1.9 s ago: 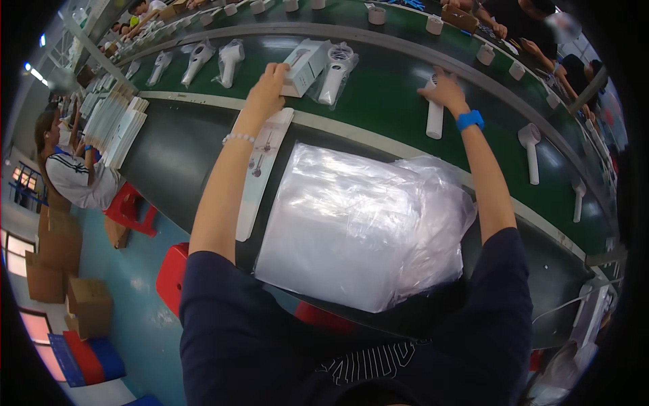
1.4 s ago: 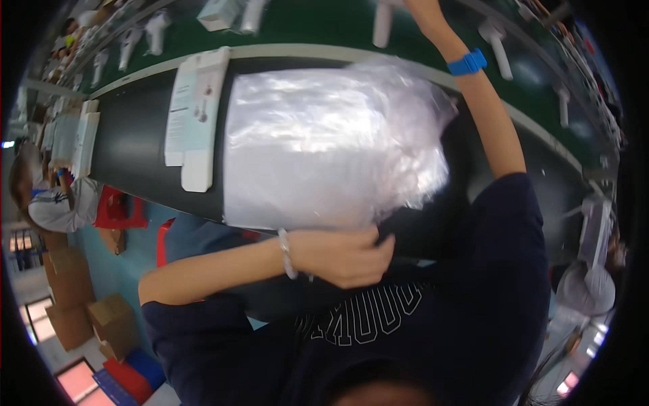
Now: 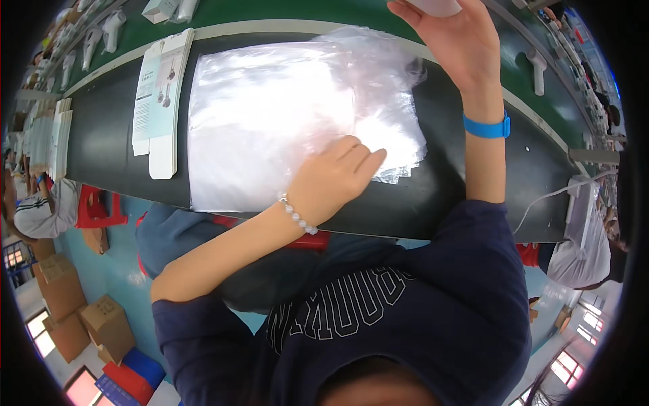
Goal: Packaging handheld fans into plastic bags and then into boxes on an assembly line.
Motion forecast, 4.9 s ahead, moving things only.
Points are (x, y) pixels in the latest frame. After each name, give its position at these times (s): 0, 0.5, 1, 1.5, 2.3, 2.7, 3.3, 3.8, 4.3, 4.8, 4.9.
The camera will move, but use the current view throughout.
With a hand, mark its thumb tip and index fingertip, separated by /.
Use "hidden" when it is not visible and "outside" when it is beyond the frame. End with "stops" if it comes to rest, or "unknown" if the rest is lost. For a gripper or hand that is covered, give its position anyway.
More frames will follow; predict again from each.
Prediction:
white handheld fan: (436, 6) (411, 21) (457, 39) (516, 97) (443, 136) (419, 110) (413, 128) (379, 120) outside outside outside
white handheld fan: (536, 71) (536, 71) (536, 71) (536, 71) (536, 71) (536, 71) (536, 71) (536, 71) (536, 71) (536, 71) outside
clear plastic bag: (350, 127) (341, 131) (338, 139) (337, 150) (336, 152) (346, 143) (361, 151) (364, 137) outside outside outside
left hand: (357, 170)/(378, 154) (357, 155)/(361, 137) (344, 158)/(356, 155) (350, 137)/(353, 118) (350, 126)/(356, 81) (374, 145)/(380, 86) (396, 183)/(414, 103) (369, 162)/(369, 58) (368, 183)/(381, 169) (365, 183)/(368, 172) (364, 178)/(368, 167)
right hand: outside outside (471, 54)/outside (570, 210)/(545, 27) (495, 170)/(452, 97) (448, 114)/(418, 71) (397, 148)/(421, 96) (379, 164)/(372, 62) outside outside outside

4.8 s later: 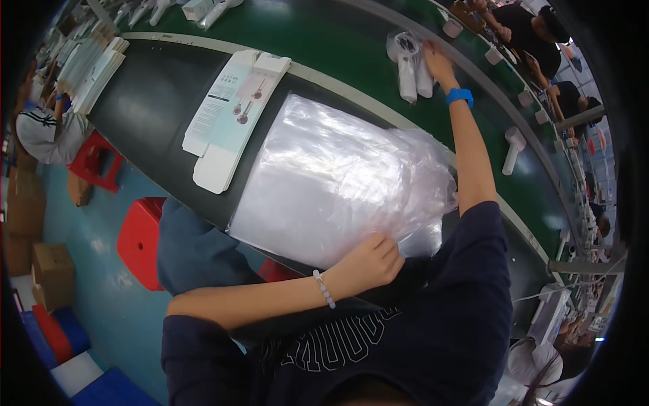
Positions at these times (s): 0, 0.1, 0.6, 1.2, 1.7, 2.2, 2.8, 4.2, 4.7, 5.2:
white handheld fan: (424, 73) (418, 72) (436, 75) (456, 120) (508, 190) (473, 271) (448, 256) (446, 245) (440, 239) (430, 239)
clear plastic bag: hidden hidden (389, 209) (385, 207) (385, 213) (393, 209) (404, 219) (410, 232) (409, 237) (412, 239)
left hand: (384, 262)/(390, 254) (386, 258)/(393, 250) (391, 248)/(399, 242) (399, 244)/(405, 236) (396, 246)/(400, 245) (402, 245)/(409, 234) (412, 252)/(438, 237) (425, 251)/(452, 234) (423, 252)/(449, 231) (430, 239)/(440, 194)
right hand: (421, 42)/(427, 39) (417, 43)/(426, 41) (452, 50)/(453, 47) (478, 106)/(453, 89) (533, 220)/(521, 158) (501, 316)/(493, 253) (457, 281)/(460, 235) (441, 268)/(464, 226) (432, 255)/(466, 215) (423, 263)/(445, 206)

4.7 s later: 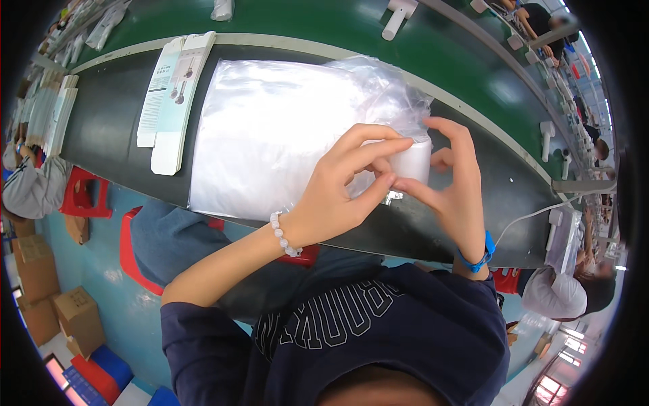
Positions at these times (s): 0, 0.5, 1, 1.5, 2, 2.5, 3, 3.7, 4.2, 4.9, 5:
white handheld fan: (408, 162) (392, 160) (435, 8) (393, 12) (335, 25) stops
white handheld fan: (398, 17) (398, 17) (398, 17) (398, 17) outside (307, 23) (489, 139) (454, 180) (443, 176) (437, 179) (435, 177)
clear plastic bag: (377, 171) (376, 170) (433, 12) (392, 14) (332, 28) stops
clear plastic bag: hidden hidden hidden hidden hidden (352, 139) (363, 155) (372, 156) (386, 157) (393, 179) (392, 179)
left hand: (385, 178)/(408, 146) (379, 157)/(383, 107) (359, 207)/(374, 193) (359, 203)/(370, 187) (365, 194)/(367, 185) (373, 162)/(374, 138) (380, 160)/(369, 158) (374, 155)/(381, 145) (387, 182)/(417, 160) (403, 208)/(431, 156) (403, 207)/(432, 157)
right hand: (399, 181)/(427, 126) (392, 193)/(396, 120) outside outside outside (355, 32)/outside (520, 174)/(511, 110) (450, 208)/(470, 149) (432, 174)/(454, 142) (432, 196)/(460, 144) (434, 198)/(459, 146)

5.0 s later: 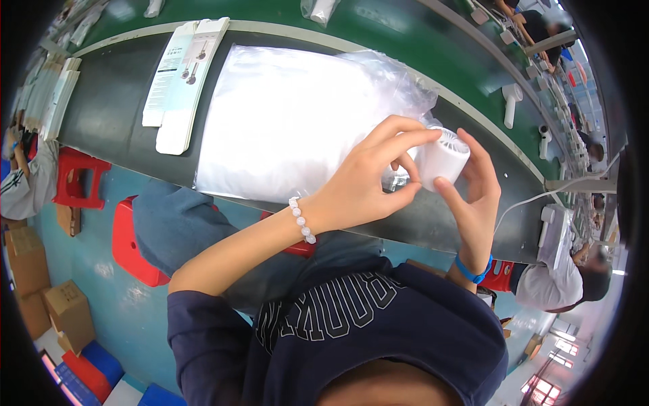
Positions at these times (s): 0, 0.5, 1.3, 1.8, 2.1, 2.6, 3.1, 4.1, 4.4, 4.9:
white handheld fan: (440, 160) (441, 158) (379, 9) (363, 7) (356, 13) outside stops
clear plastic bag: (401, 162) (408, 155) (362, 30) (357, 13) (352, 17) outside stops
folding printed fan carton: (184, 82) (184, 82) (184, 82) (192, 81) (191, 80) (256, 20) (259, 7) outside outside outside
left hand: (412, 187)/(440, 140) (425, 190)/(462, 133) (311, 10)/outside (214, 81)/(171, 41) (212, 82)/(165, 46) (262, 72)/outside (271, 70)/outside (253, 40)/(241, 17) (268, 52)/(244, 19) (321, 91)/outside
right hand: (439, 181)/(461, 134) (418, 186)/(454, 124) (409, 45)/outside outside outside/(390, 1) outside outside outside outside outside

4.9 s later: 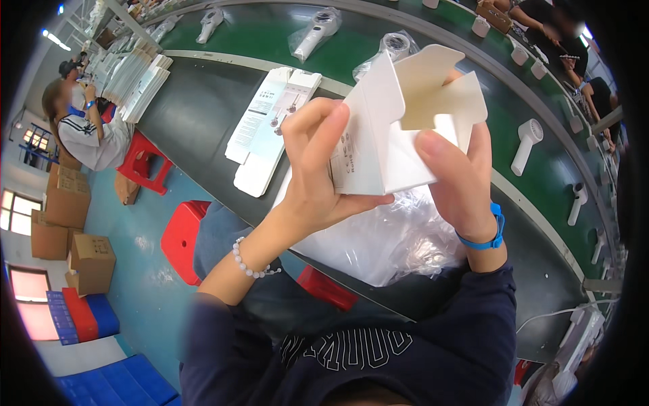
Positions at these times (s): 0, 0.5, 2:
folding printed fan carton: (401, 127) (388, 182) (367, 176)
left hand: (390, 190)/(343, 103) (375, 195)/(371, 183) (372, 193)/(337, 174)
right hand: (426, 144)/(413, 61) (392, 202)/(368, 110) (391, 172)/(369, 136)

